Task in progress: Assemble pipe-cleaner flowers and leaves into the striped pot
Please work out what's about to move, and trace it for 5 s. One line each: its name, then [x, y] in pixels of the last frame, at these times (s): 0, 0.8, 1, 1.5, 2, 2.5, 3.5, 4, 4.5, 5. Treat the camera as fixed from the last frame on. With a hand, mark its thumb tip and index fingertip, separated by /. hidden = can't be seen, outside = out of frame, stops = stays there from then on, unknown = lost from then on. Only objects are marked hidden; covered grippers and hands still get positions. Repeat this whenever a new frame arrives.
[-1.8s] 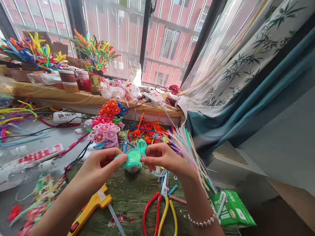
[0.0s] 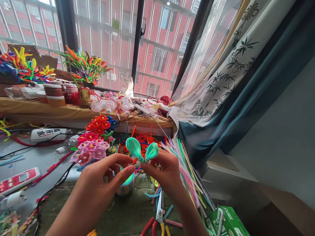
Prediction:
green pipe-cleaner leaf: [134, 147] [118, 188] [116, 187] [114, 177] [104, 179] [112, 169] [107, 177] [95, 185] [108, 192] [113, 165]
green pipe-cleaner leaf: [152, 151] [140, 167] [138, 166] [133, 165] [134, 163] [135, 165] [132, 166] [135, 166] [142, 162] [143, 163]
left hand: [137, 167]/[131, 166] [132, 179]/[127, 185] [117, 164]/[113, 173] [104, 184]/[111, 195] [113, 176]/[110, 171] [120, 167]/[115, 166] [119, 189]/[117, 199] [111, 195]/[109, 196] [122, 208]/[116, 212] [129, 173]/[123, 175]
right hand: [138, 164]/[144, 171] [145, 193]/[141, 191] [141, 192]/[146, 190] [127, 194]/[139, 186] [126, 188]/[134, 181] [125, 183]/[129, 181] [127, 173]/[123, 184] [129, 173]/[130, 180] [132, 169]/[136, 171] [131, 168]/[135, 169]

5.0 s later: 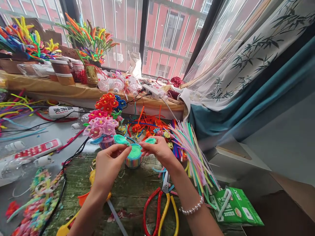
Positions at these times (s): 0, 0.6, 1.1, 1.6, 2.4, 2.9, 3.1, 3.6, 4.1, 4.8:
green pipe-cleaner leaf: [150, 141] [149, 142] [148, 143] [146, 144] [144, 143] [143, 145] [142, 145] [142, 145] [140, 147] [139, 149]
left hand: [136, 149]/[131, 150] [136, 149]/[133, 150] [135, 150]/[133, 151] [134, 150]/[132, 152] [135, 150]/[132, 153] [134, 149]/[132, 153] [134, 149]/[131, 152] [134, 150]/[131, 153] [132, 151]/[132, 154] [131, 146]/[126, 142]
right hand: [138, 144]/[142, 146] [137, 144]/[141, 145] [135, 145]/[141, 145] [132, 144]/[139, 147] [136, 147]/[138, 145] [135, 147]/[137, 146] [135, 148]/[137, 145] [136, 151]/[136, 144] [132, 150]/[132, 149] [133, 152]/[132, 149]

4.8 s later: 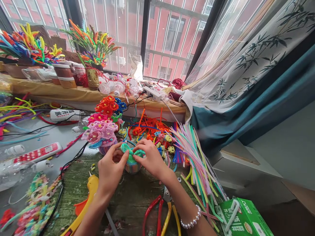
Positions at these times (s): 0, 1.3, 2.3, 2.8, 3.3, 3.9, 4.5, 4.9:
green pipe-cleaner leaf: [139, 153] [142, 152] [141, 153] [142, 155] [143, 155] [143, 155] [144, 154] [145, 155]
left hand: [130, 151]/[125, 146] [128, 151]/[127, 149] [129, 149]/[126, 152] [129, 149]/[126, 150] [129, 149]/[126, 149] [130, 150]/[128, 152] stops
right hand: [133, 157]/[131, 154] [204, 164]/[204, 180] [141, 155]/[143, 153] [141, 156]/[143, 154] [141, 149]/[144, 151] [128, 171]/[141, 147] [129, 172]/[142, 150] [130, 173]/[145, 147]

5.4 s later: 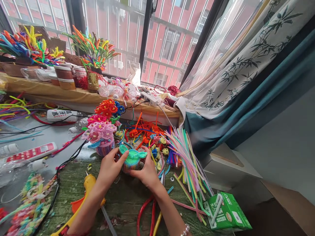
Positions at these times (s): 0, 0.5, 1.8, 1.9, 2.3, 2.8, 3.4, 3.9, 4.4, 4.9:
green pipe-cleaner leaf: [142, 155] [142, 156] [144, 153] [144, 152] [142, 152] [141, 148] [142, 149] [145, 149] stops
right hand: [126, 171]/[141, 147] [130, 167]/[140, 149] [141, 151]/[141, 151] [141, 151]/[141, 151] [135, 151]/[138, 151] [134, 147]/[137, 148] [135, 148]/[138, 149] [138, 148]/[141, 149] [140, 147]/[142, 148] [137, 149]/[140, 150]

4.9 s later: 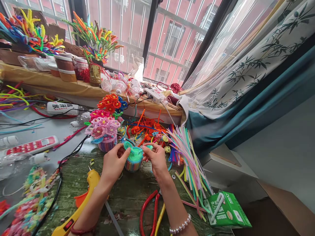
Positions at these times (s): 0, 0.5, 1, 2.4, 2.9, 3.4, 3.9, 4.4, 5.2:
green pipe-cleaner leaf: [149, 147] [148, 148] [147, 151] [146, 153] [144, 153] [143, 152] [146, 153] [147, 154] [142, 151]
right hand: [142, 146]/[144, 147] [142, 147]/[143, 148] [141, 148]/[143, 149] [137, 155]/[139, 153] [139, 156]/[137, 156] [140, 155]/[137, 155] [139, 154]/[139, 154] [140, 154]/[141, 156] [140, 154]/[137, 157]

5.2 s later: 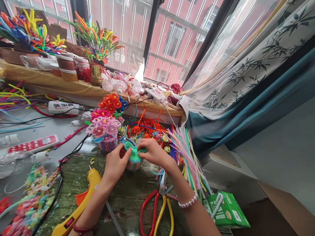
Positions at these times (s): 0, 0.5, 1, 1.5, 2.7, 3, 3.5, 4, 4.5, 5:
right hand: [140, 154]/[137, 157] [139, 155]/[136, 157] [142, 151]/[144, 149] [142, 151]/[143, 147] [142, 153]/[141, 153] [141, 154]/[140, 154] [139, 155]/[139, 156] [141, 153]/[138, 157] [142, 157]/[139, 149] [140, 160]/[146, 141]

